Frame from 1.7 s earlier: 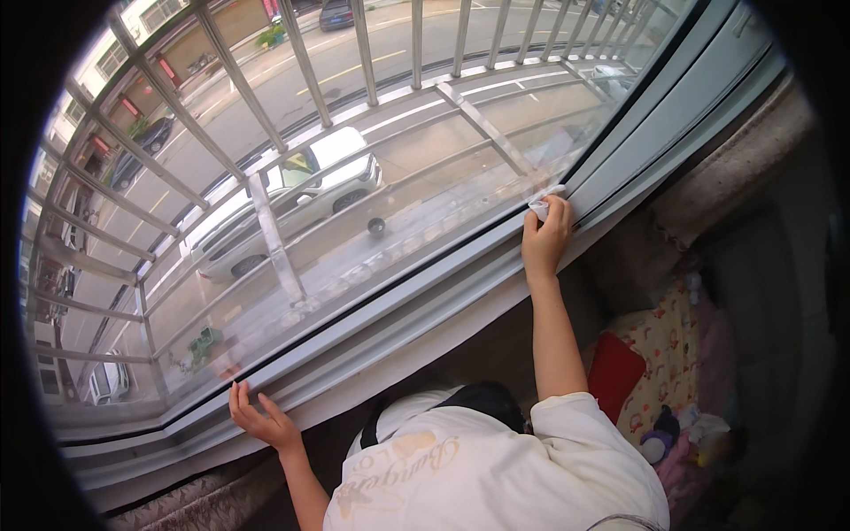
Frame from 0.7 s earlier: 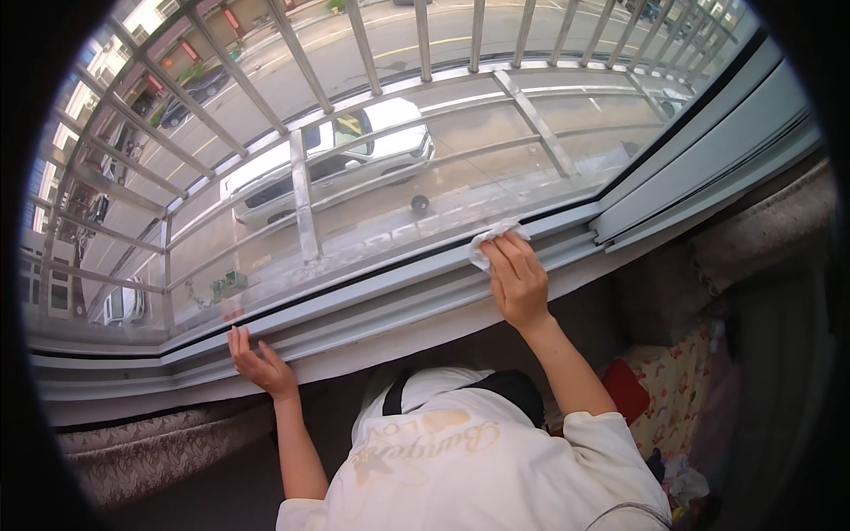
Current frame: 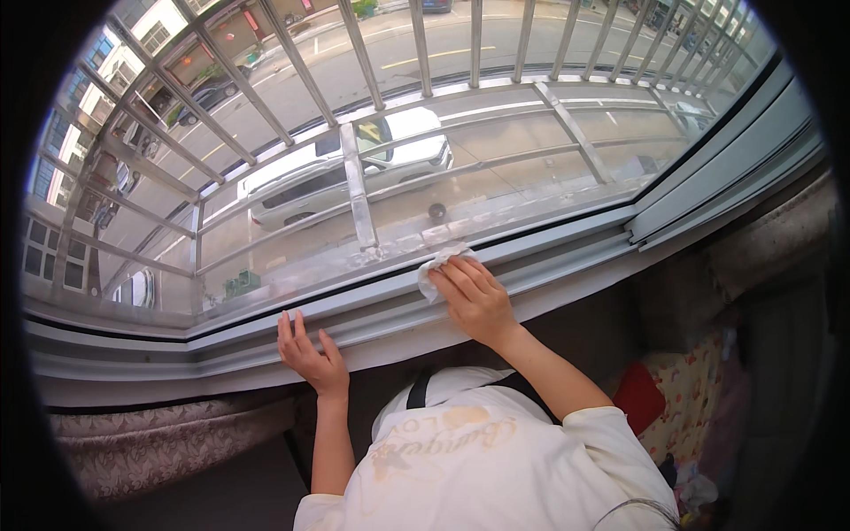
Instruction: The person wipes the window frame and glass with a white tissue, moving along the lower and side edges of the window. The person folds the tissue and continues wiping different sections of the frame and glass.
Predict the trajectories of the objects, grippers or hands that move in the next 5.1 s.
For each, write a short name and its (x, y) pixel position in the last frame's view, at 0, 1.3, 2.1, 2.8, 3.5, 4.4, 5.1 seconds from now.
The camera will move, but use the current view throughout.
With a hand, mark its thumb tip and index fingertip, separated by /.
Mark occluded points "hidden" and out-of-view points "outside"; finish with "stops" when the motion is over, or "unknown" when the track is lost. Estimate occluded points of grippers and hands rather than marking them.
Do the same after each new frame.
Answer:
white tissue: (444, 269) (366, 288) (407, 276) (448, 260) (344, 293) (392, 282) (345, 296)
left hand: (321, 333)/(300, 312) (354, 332)/(355, 325) (419, 321)/(402, 290) (450, 297)/(444, 275) (344, 314)/(338, 304) (386, 308)/(387, 295) (346, 316)/(344, 312)
right hand: (455, 291)/(434, 271) (365, 319)/(349, 296) (418, 304)/(407, 285) (457, 284)/(448, 270) (359, 314)/(345, 305) (401, 301)/(391, 291) (363, 319)/(349, 303)

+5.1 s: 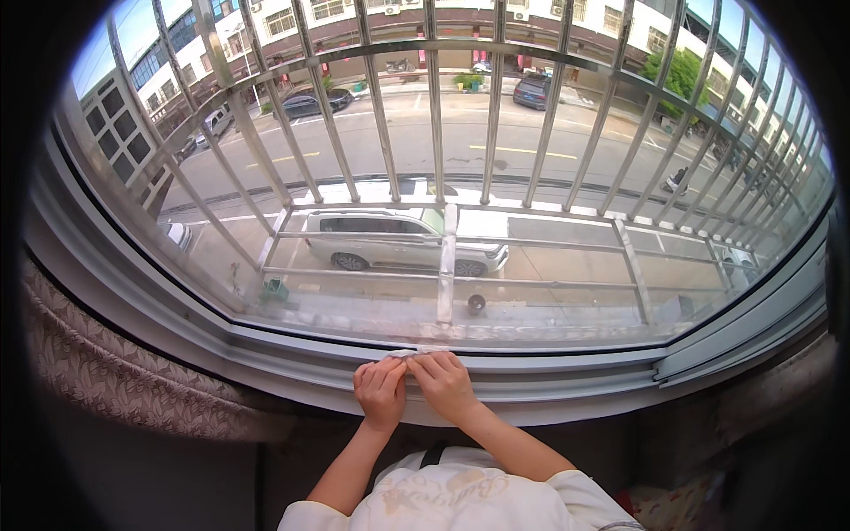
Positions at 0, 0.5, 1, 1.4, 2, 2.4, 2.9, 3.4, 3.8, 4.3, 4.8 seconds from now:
white tissue: (410, 353) (579, 355) (575, 355) (460, 353) (317, 338) (265, 330) (251, 325) (355, 338) (343, 340) (275, 333) (254, 326)
left hand: (403, 369)/(404, 365) (556, 379)/(563, 366) (552, 381)/(559, 368) (439, 374)/(445, 367) (306, 355)/(308, 347) (261, 346)/(257, 335) (256, 338)/(249, 328) (360, 358)/(349, 343) (341, 359)/(334, 345) (272, 342)/(265, 335) (254, 337)/(245, 328)
right hand: (418, 378)/(412, 360) (573, 369)/(572, 363) (568, 369)/(567, 365) (458, 371)/(454, 361) (336, 369)/(313, 345) (281, 362)/(264, 337) (266, 358)/(254, 333) (365, 375)/(349, 352) (353, 375)/(337, 351) (290, 365)/(274, 342) (264, 357)/(250, 336)

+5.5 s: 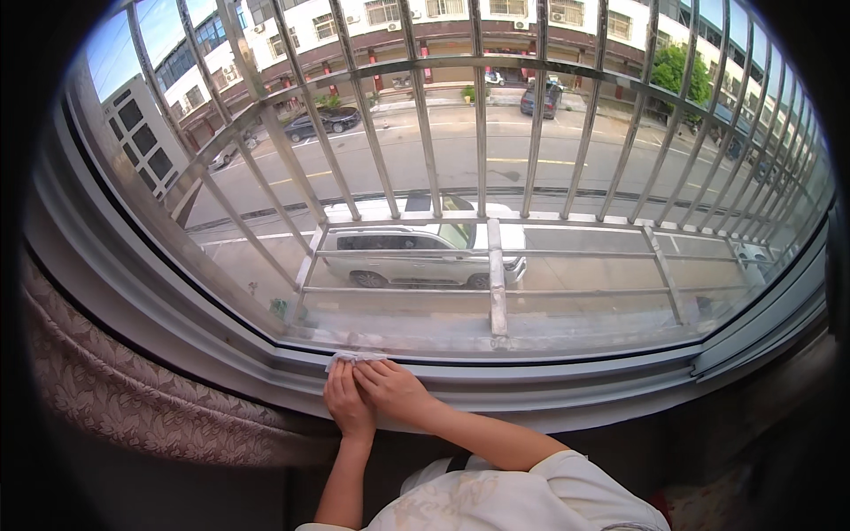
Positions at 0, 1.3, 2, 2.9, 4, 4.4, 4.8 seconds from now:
white tissue: (355, 357) (425, 368) (533, 366) (477, 365) (687, 349) stops
left hand: (360, 377)/(348, 361) (422, 382)/(421, 374) (515, 386)/(519, 376) (454, 384)/(458, 382) (443, 380)/(444, 376) stops
right hand: (370, 391)/(357, 369) (438, 389)/(431, 371) (535, 384)/(527, 373) (472, 388)/(469, 376) (680, 358)/(687, 350) (682, 355)/(690, 349) (685, 351)/(692, 346)

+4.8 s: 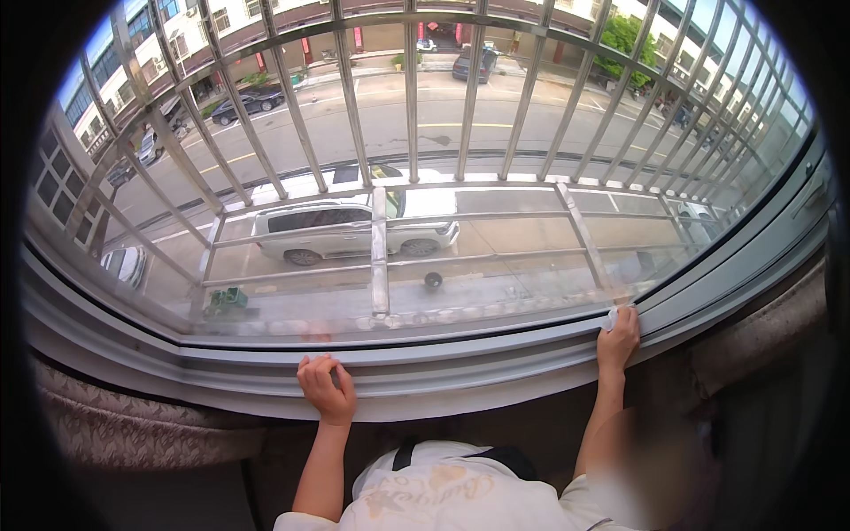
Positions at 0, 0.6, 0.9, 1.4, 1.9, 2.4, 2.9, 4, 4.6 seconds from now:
white tissue: (616, 315) (461, 342) (382, 349) (428, 344) (446, 341) (315, 350) (308, 350) (409, 341) (253, 352)
left hand: (336, 366)/(334, 363) (340, 366)/(337, 362) (348, 386)/(347, 372) (418, 380)/(412, 355) (421, 364)/(428, 352) (306, 365)/(307, 359) (300, 367)/(299, 361) (394, 362)/(394, 354) (252, 366)/(242, 355)
right hand: (611, 318)/(618, 312) (449, 357)/(452, 344) (377, 374)/(374, 354) (431, 363)/(423, 354) (445, 358)/(441, 350) (326, 371)/(315, 356) (318, 377)/(307, 359) (411, 362)/(403, 350) (277, 380)/(252, 358)

